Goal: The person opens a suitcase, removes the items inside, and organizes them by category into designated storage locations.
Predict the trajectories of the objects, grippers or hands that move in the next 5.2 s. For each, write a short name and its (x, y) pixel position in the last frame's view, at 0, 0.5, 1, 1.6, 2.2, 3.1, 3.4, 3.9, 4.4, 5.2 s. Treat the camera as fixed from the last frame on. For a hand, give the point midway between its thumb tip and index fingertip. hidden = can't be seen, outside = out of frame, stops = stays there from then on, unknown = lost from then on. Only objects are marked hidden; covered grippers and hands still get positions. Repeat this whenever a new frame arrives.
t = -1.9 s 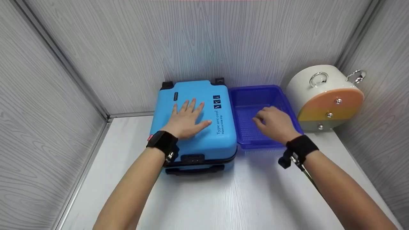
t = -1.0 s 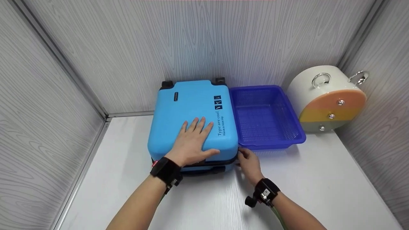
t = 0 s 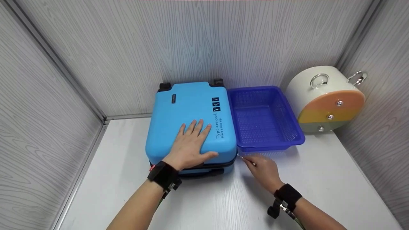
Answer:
right hand: (240, 156) (238, 162) (222, 169) (219, 172) (217, 172) (184, 176) (201, 151) (200, 143) stops

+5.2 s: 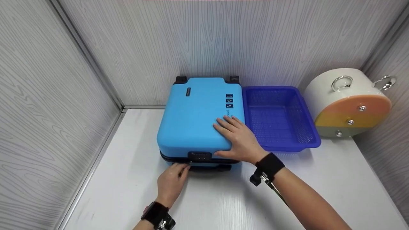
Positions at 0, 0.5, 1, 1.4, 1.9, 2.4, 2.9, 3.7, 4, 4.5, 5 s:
left hand: (187, 164) (181, 163) (174, 163) (162, 162) (157, 158) (153, 149) (154, 140) (156, 130) (151, 121) (177, 125) (183, 131)

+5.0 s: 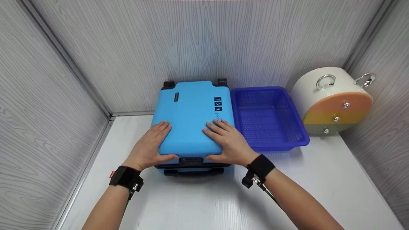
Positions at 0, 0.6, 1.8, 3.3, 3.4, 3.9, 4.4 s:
blue hard-shell suitcase: (192, 127) (189, 129) (183, 134) (184, 134) (184, 135) (180, 133) (178, 130)
left hand: (172, 138) (172, 144) (163, 145) (144, 121) (143, 123) (144, 129) (149, 134)
right hand: (202, 141) (204, 143) (209, 141) (182, 158) (184, 158) (195, 150) (209, 132)

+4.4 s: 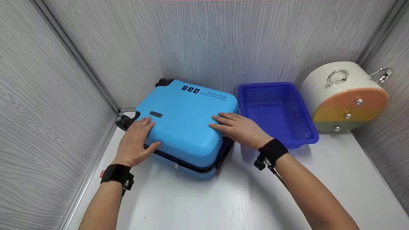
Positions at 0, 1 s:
left hand: (155, 129) (136, 113)
right hand: (214, 128) (192, 145)

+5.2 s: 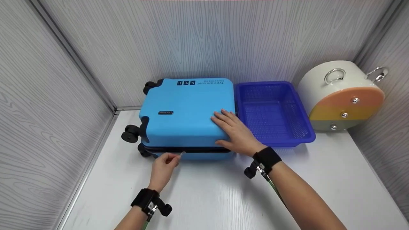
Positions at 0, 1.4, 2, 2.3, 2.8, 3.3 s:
left hand: (178, 154) (135, 145) (131, 139) (108, 126) (165, 120) (165, 124)

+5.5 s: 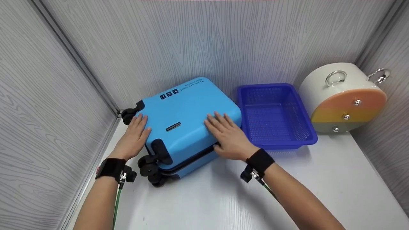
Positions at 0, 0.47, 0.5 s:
right hand: (208, 128) (179, 143) (179, 142)

